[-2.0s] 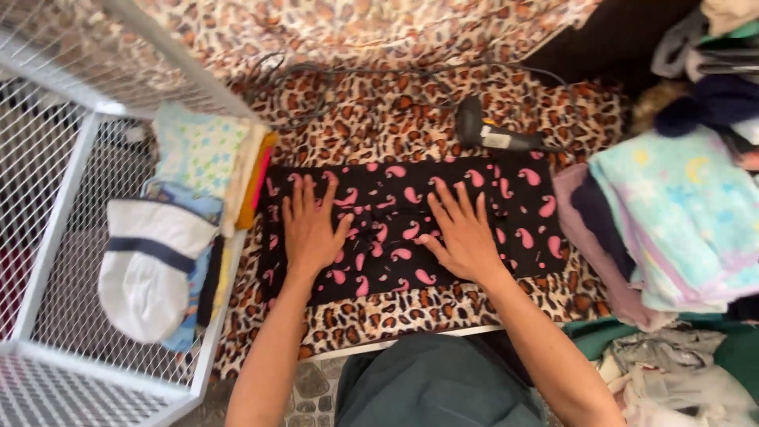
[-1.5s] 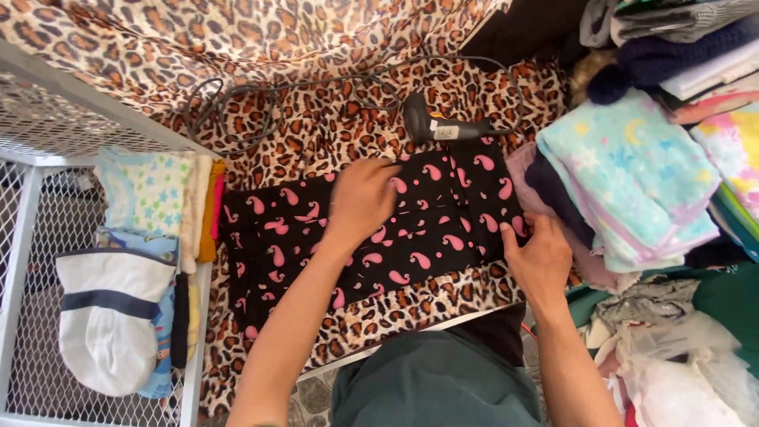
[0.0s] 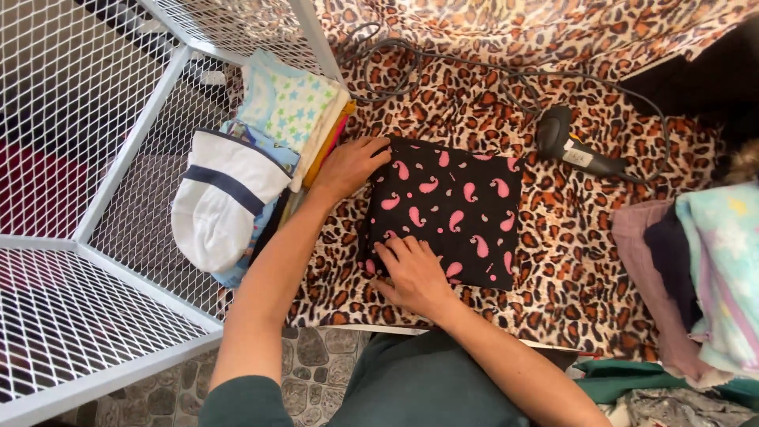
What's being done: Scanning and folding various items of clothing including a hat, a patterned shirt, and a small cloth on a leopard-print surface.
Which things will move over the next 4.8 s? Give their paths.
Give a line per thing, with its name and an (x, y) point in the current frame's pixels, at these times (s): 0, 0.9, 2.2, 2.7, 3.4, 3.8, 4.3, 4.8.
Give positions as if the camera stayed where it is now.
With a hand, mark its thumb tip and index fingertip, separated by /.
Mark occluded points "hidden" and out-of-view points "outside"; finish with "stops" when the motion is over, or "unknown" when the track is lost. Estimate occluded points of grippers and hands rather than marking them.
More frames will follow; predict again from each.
black shirt with pink paisley print: (444, 213) (486, 208) (489, 193) (475, 212) (477, 207) (479, 208) (473, 201) (479, 190)
left hand: (379, 157)/(391, 153) (439, 123)/(421, 112) (426, 189)/(420, 171) (415, 229)/(392, 203) (427, 215)/(416, 186) (442, 167)/(427, 147) (447, 152)/(430, 140) (447, 163)/(409, 160)
right hand: (377, 280)/(378, 245) (592, 154)/(608, 129) (544, 206)/(563, 185) (535, 250)/(563, 228) (558, 246)/(549, 245) (552, 166)/(552, 170) (525, 172)/(540, 158) (511, 237)/(532, 196)

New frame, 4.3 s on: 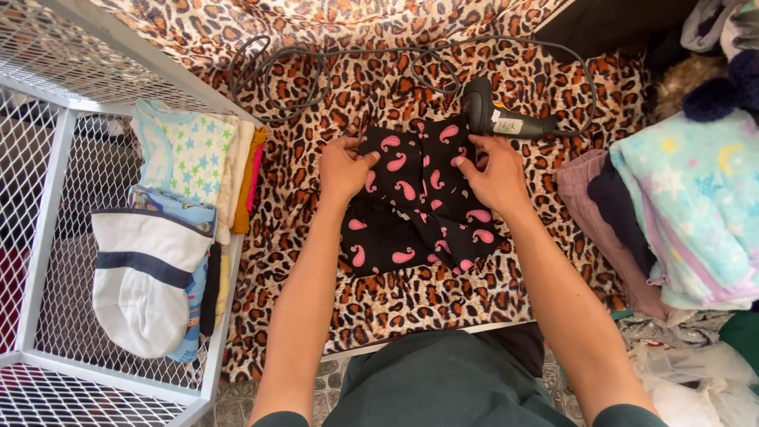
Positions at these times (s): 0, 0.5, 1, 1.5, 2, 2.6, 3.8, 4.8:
black shirt with pink paisley print: (417, 199) (415, 194) (412, 174) (422, 163) (427, 212) (427, 222) (424, 227) (426, 211)
left hand: (378, 155)/(360, 145) (372, 180)/(337, 180) (335, 151)/(336, 149) (377, 196)/(370, 176) (363, 210)/(355, 165) (400, 245)/(399, 212) (377, 263)/(382, 215) (431, 228)/(425, 194)
right hand: (459, 159)/(471, 139) (458, 234)/(470, 185) (492, 142)/(479, 160) (484, 150)/(481, 160) (486, 173)/(493, 160) (462, 232)/(484, 190) (481, 248)/(469, 210) (428, 227)/(437, 188)

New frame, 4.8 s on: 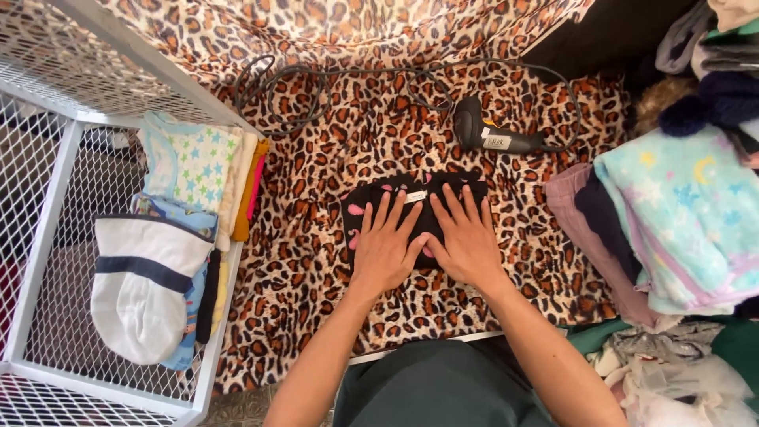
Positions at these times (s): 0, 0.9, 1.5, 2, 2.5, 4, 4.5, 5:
black shirt with pink paisley print: (421, 219) (416, 222) (416, 222) (416, 222) (419, 223) (414, 222) (216, 261) (123, 225)
black barcode scanner: (490, 135) (455, 166) (454, 178) (483, 144) stops
left hand: (426, 236)/(420, 203) (404, 241)/(410, 218) (406, 240)/(407, 223) (407, 240)/(409, 215) (409, 244)/(407, 219) (386, 262)/(394, 234) (228, 292)/(210, 248) (229, 264)/(180, 236)
right hand: (423, 235)/(432, 198) (460, 194)/(454, 175) (462, 204)/(469, 187) (414, 241)/(419, 197) (456, 215)/(467, 184) (462, 264)/(449, 223) (339, 192)/(271, 185) (240, 152)/(203, 148)

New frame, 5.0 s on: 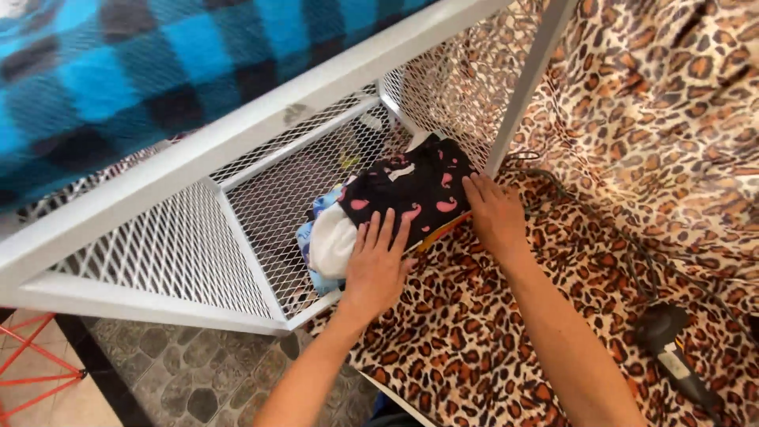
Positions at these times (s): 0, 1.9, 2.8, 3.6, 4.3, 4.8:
pink and yellow tie-dye pants: hidden outside outside outside (561, 340) (561, 344)
left hand: (411, 259)/(408, 217) (582, 331)/(602, 283) outside (640, 376)/(686, 398) (511, 335)/(497, 288) (510, 303)/(526, 277)
right hand: (480, 199)/(463, 178) outside outside outside (557, 366)/(590, 364) (572, 363)/(591, 355)

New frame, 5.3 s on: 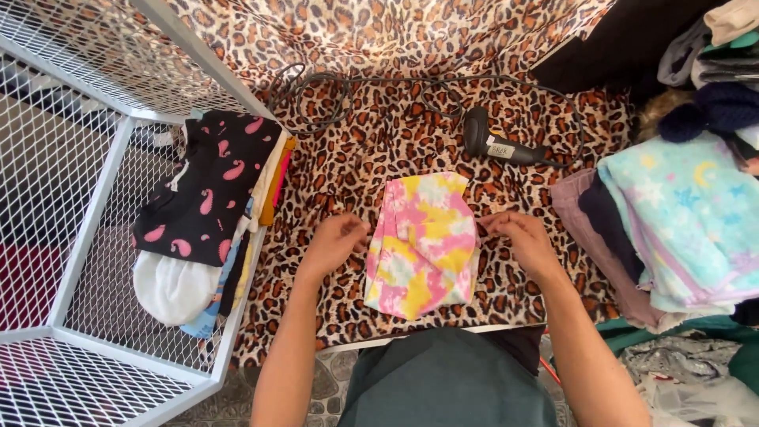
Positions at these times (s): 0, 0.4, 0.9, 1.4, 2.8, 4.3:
pink and yellow tie-dye pants: (422, 243) (426, 246) (391, 242) (400, 249) (413, 235) (416, 223)
left hand: (365, 225)/(368, 230) (397, 236)/(391, 224) (374, 252)/(355, 203) (345, 264)/(328, 212) (346, 268)/(332, 215) (337, 284)/(330, 268)
right hand: (498, 231)/(484, 232) (450, 234)/(465, 219) (419, 251)/(439, 213) (508, 269)/(525, 248) (514, 210)/(517, 207) (511, 266)/(525, 251)

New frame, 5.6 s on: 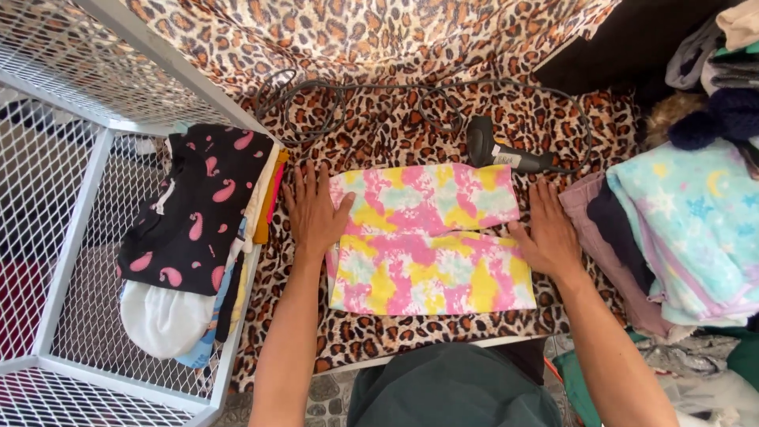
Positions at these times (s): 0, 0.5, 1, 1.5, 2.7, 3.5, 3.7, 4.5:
pink and yellow tie-dye pants: (427, 240) (419, 235) (420, 233) (422, 234) (419, 230) (412, 238) stops
left hand: (352, 189)/(322, 162) (347, 267)/(332, 255) (388, 251)/(391, 234) (414, 252)/(407, 215) (410, 220)/(390, 176) (408, 219)/(388, 175) (400, 221)/(385, 174) (404, 195)/(388, 174)
right hand: (509, 219)/(533, 184) (494, 249)/(510, 237) (441, 250)/(447, 220) (487, 210)/(512, 201) (450, 194)/(477, 161) (429, 199)/(435, 184) (387, 226)/(404, 189) (432, 224)/(437, 208)

